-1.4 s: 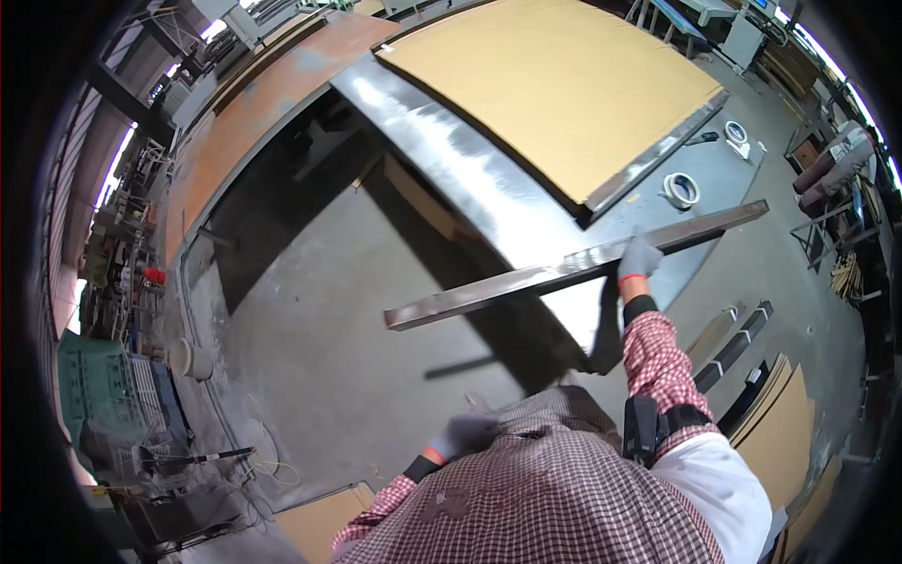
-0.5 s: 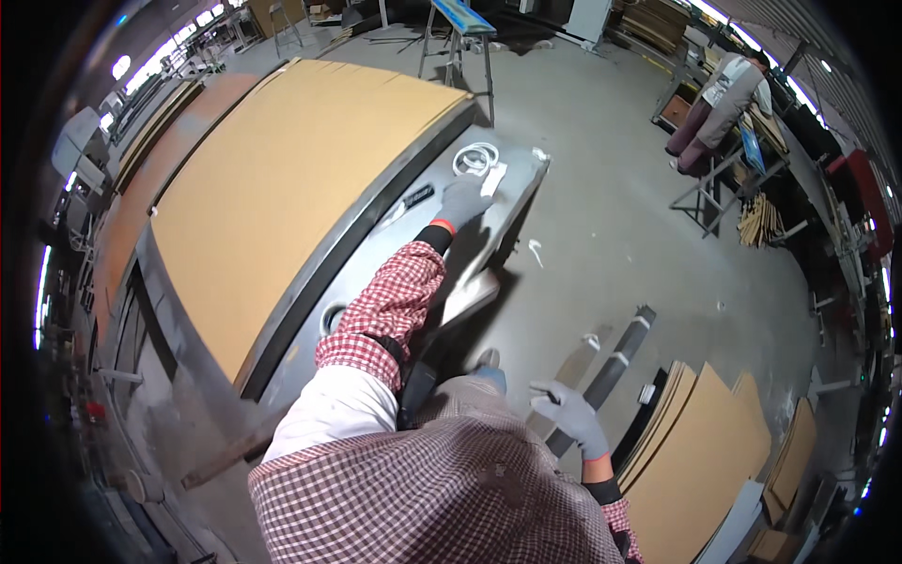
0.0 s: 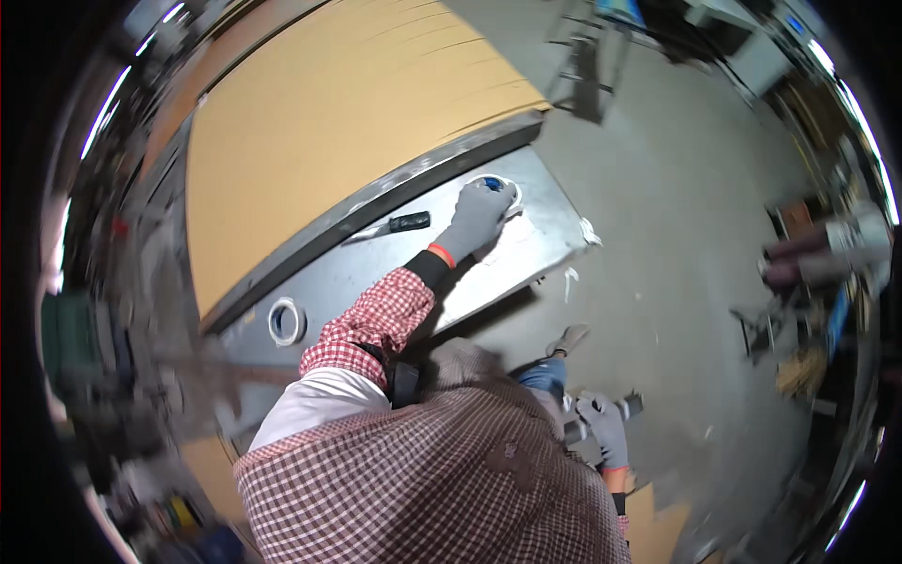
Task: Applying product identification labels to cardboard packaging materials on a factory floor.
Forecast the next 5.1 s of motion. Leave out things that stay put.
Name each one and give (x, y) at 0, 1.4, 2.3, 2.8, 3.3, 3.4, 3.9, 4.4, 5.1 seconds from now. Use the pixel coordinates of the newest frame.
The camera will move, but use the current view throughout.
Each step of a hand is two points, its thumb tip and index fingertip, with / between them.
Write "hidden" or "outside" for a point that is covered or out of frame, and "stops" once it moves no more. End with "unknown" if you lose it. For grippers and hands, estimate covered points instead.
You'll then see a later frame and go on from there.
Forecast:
stack of white labels: hidden (508, 253) (557, 131) (563, 102) (533, 178) (542, 189) (541, 154) (528, 151) (508, 153)
white label with red print: hidden hidden hidden hidden (523, 54) (495, 79) (481, 106) stops
left hand: (506, 212)/(508, 195) (518, 292)/(519, 285) (585, 128)/(581, 128) (578, 103)/(581, 104) (566, 170)/(546, 171) (569, 172)/(542, 181) (560, 134)/(556, 139) (533, 131)/(523, 136) (521, 138)/(513, 143)
right hand: (581, 404)/(581, 397) (521, 239)/(514, 227) (564, 117)/(550, 119) (577, 85)/(554, 74) (528, 51)/(513, 53) (501, 70)/(484, 72) (522, 111)/(503, 122) (451, 85)/(438, 90) (440, 58)/(425, 69)

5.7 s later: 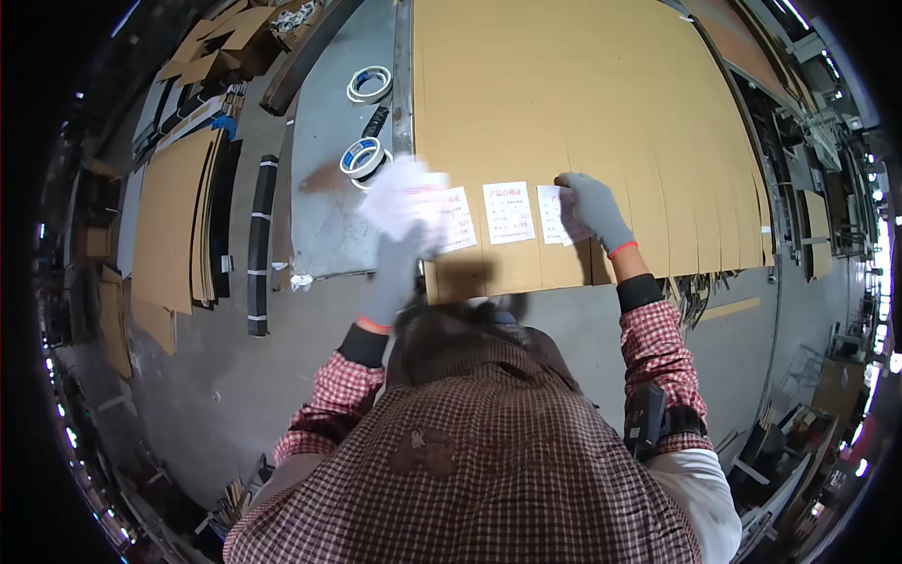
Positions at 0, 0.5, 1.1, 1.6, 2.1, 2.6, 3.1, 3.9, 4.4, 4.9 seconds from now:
stack of white labels: (404, 199) (539, 199) (587, 238) (626, 221) (646, 225) (650, 231) (703, 228) (725, 224) (737, 220) (735, 224)
white label with red print: hidden hidden hidden (626, 238) (677, 218) stops
white label with red print: hidden hidden hidden hidden hidden hidden (696, 246) (725, 213) stops
white label with red print: hidden hidden hidden hidden hidden hidden hidden hidden (732, 235) (764, 222)
left hand: (422, 221)/(432, 214) (550, 219)/(553, 214) (592, 249)/(583, 242) (624, 235)/(615, 236) (636, 244)/(632, 237) (641, 243)/(634, 236) (697, 242)/(687, 238) (717, 236)/(706, 230) (731, 234)/(718, 229) (723, 234)/(711, 228)
right hand: (572, 191)/(563, 181) (616, 182)/(611, 159) (645, 207)/(642, 188) (644, 233)/(634, 226) (685, 199)/(679, 193) (714, 208)/(712, 202) (710, 227)/(702, 212) (736, 217)/(731, 206) (745, 231)/(737, 225) (769, 200)/(771, 196)

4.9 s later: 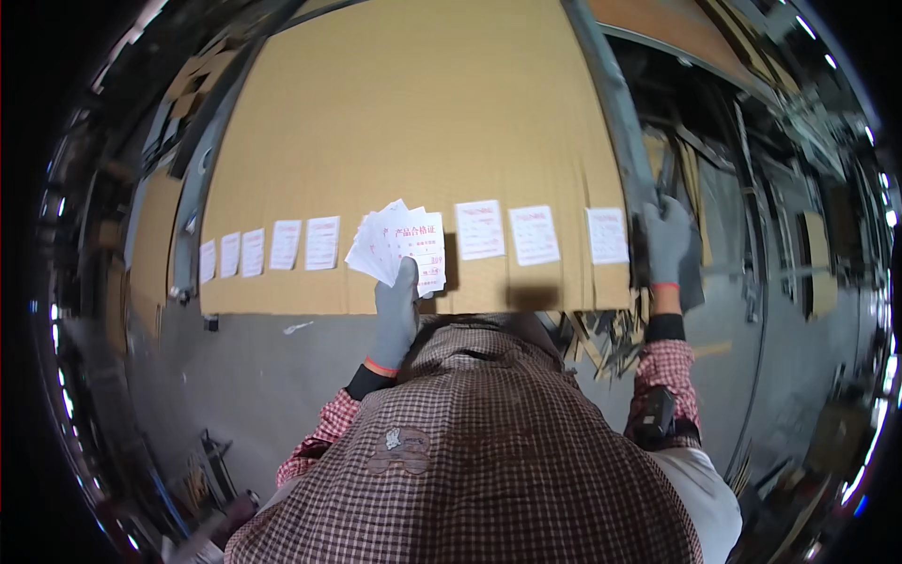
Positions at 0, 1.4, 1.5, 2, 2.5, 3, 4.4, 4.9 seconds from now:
stack of white labels: (399, 247) (214, 233) (196, 238) stops
white label with red print: (207, 261) (207, 261) (207, 261) (207, 261) (207, 261) (207, 261) (216, 262) (209, 298)
blue-topped metal stand: hidden hidden outside outside (320, 488) (272, 458) (250, 424) (250, 424)
bundle of long cardboard strips: (225, 162) (225, 162) (225, 162) (225, 162) (225, 162) (225, 162) (232, 198) (226, 232)
left hand: (409, 261)/(418, 255) (220, 242)/(216, 239) (208, 241)/(209, 233) (218, 301)/(220, 296) (277, 413)/(284, 408) (228, 317)/(236, 324) (229, 300)/(243, 304) (218, 333)/(238, 335)
right hand: (643, 208)/(655, 202) (494, 480)/(500, 479) (451, 519)/(451, 513) (425, 560)/(434, 547) (376, 517)/(375, 510) (279, 489)/(286, 482) (248, 308)/(253, 301) (235, 331)/(241, 323)

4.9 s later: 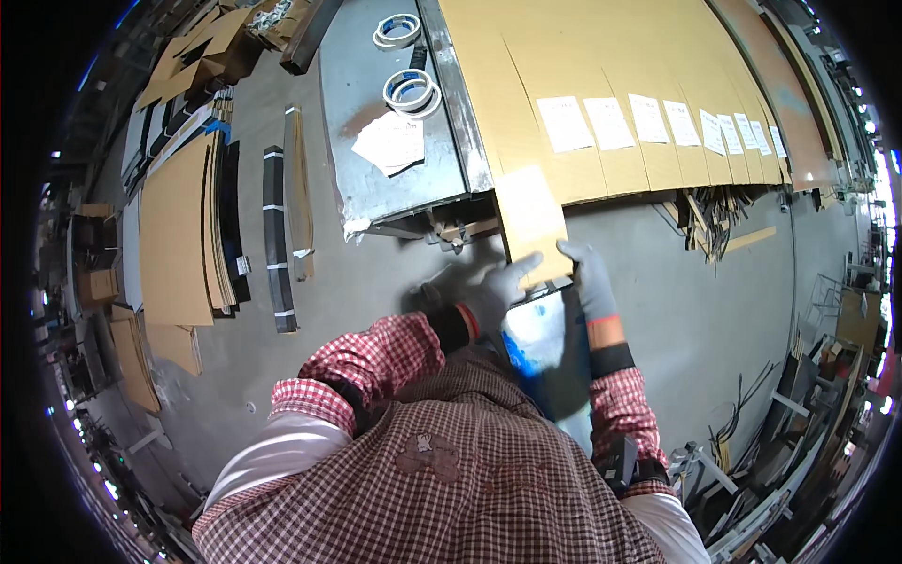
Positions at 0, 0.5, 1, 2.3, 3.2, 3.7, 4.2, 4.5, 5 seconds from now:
white label with red print: (527, 200) (533, 259) (535, 260) (544, 247) stops
bundle of long cardboard strips: (499, 113) (490, 97) (487, 134) (517, 148) stops
white tape roll with blue core: (409, 89) (409, 89) (409, 89) (398, 171) (634, 273) (634, 253) (614, 260) (602, 265) (583, 271)
left hand: (536, 258)/(545, 258) (532, 317)/(536, 321) (541, 321)/(521, 329) (375, 212)/(372, 180) (460, 311)/(459, 306) (467, 295)/(465, 290) (503, 288)/(503, 287) (519, 283)/(525, 274) (562, 274)/(563, 267)
right hand: (563, 246)/(547, 238) (600, 364)/(596, 363) (618, 323)/(619, 326) (434, 186)/(419, 169) (678, 307)/(672, 286) (615, 257)/(610, 248) (547, 250)/(546, 245) (522, 304)/(561, 254) (557, 286)/(582, 247)

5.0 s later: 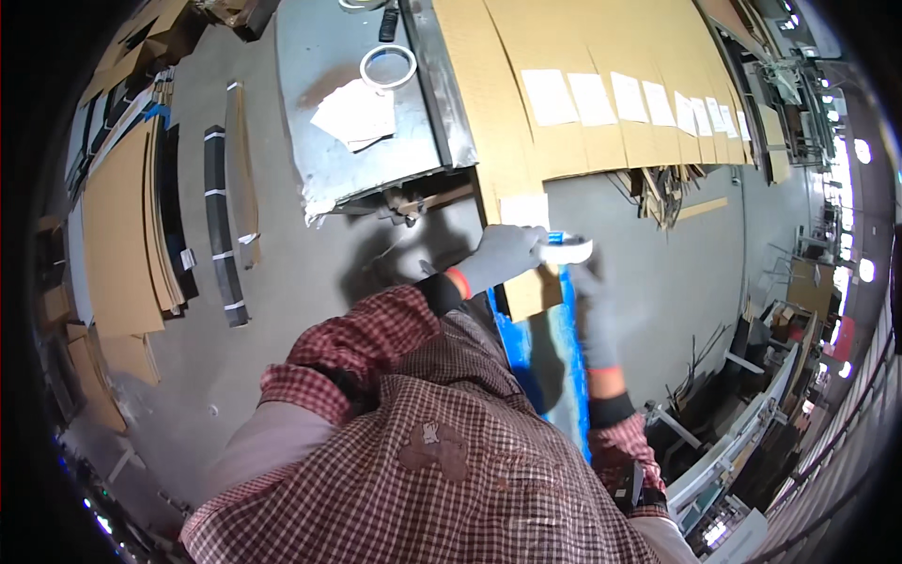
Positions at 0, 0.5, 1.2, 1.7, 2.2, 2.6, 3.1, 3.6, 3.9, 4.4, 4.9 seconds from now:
bundle of long cardboard strips: (496, 113) (496, 113) (517, 190) (520, 181) (520, 181) (520, 181) (515, 191) (530, 261) stops
white tape roll with blue core: (564, 248) (561, 223) (575, 249) (509, 256) (462, 262) (541, 251) (608, 210) (597, 284) (533, 272) (552, 244) (566, 224)
left hand: (541, 251)/(540, 243) (545, 265)/(550, 232) (518, 293)/(490, 232) (487, 269)/(485, 265) (465, 267)/(474, 248) (539, 272)/(533, 255) (563, 260)/(544, 253) (521, 325)/(498, 274) (503, 285)/(504, 231) (486, 268)/(480, 268) (549, 235)/(551, 218)
right hand: (546, 265)/(569, 226) (572, 226)/(573, 226) (575, 279)/(546, 255) (530, 235)/(526, 229) (502, 275)/(546, 227) (533, 278)/(534, 264) (577, 219)/(579, 220) (590, 290)/(587, 294) (549, 287)/(517, 263) (538, 219)/(537, 208) (536, 253)/(547, 223)

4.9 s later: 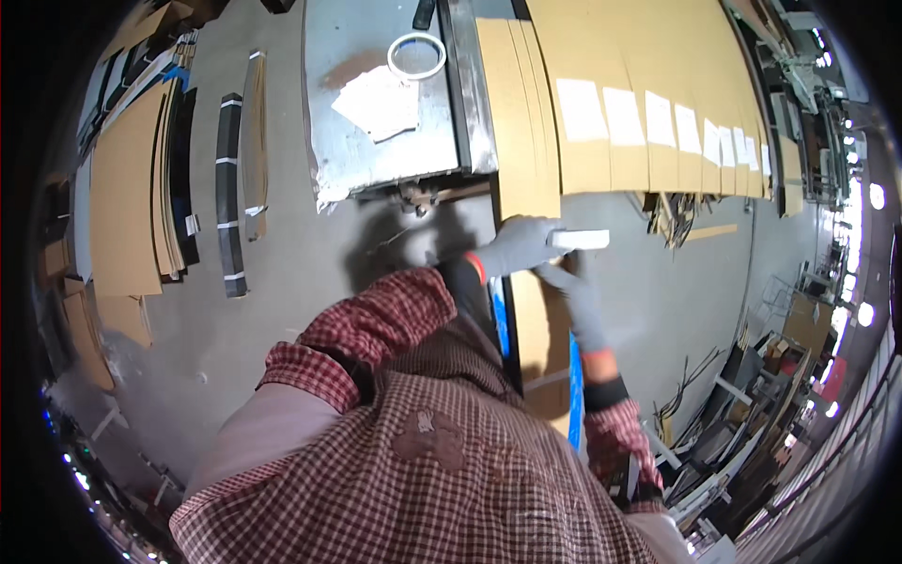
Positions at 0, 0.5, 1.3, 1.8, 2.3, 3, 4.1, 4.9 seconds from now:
bundle of long cardboard strips: (536, 275) (534, 269) (545, 340) (548, 353) (551, 348) (551, 348) (554, 352) (518, 187)
white tape roll with blue core: (578, 240) (566, 226) (583, 241) (586, 235) (535, 282) (484, 278) (618, 247) (594, 294)
left hand: (559, 249)/(563, 231) (559, 258)/(555, 235) (533, 296)/(487, 263) (531, 288)/(488, 261) (523, 311)/(521, 242) (494, 263)/(503, 264) (553, 253)/(544, 241) (451, 167)/(429, 118)
right hand: (545, 267)/(559, 237) (567, 233)/(565, 235) (573, 257)/(570, 254) (576, 258)/(575, 257) (540, 317)/(512, 298) (507, 283)/(550, 239) (596, 252)/(607, 236) (511, 303)/(577, 256)

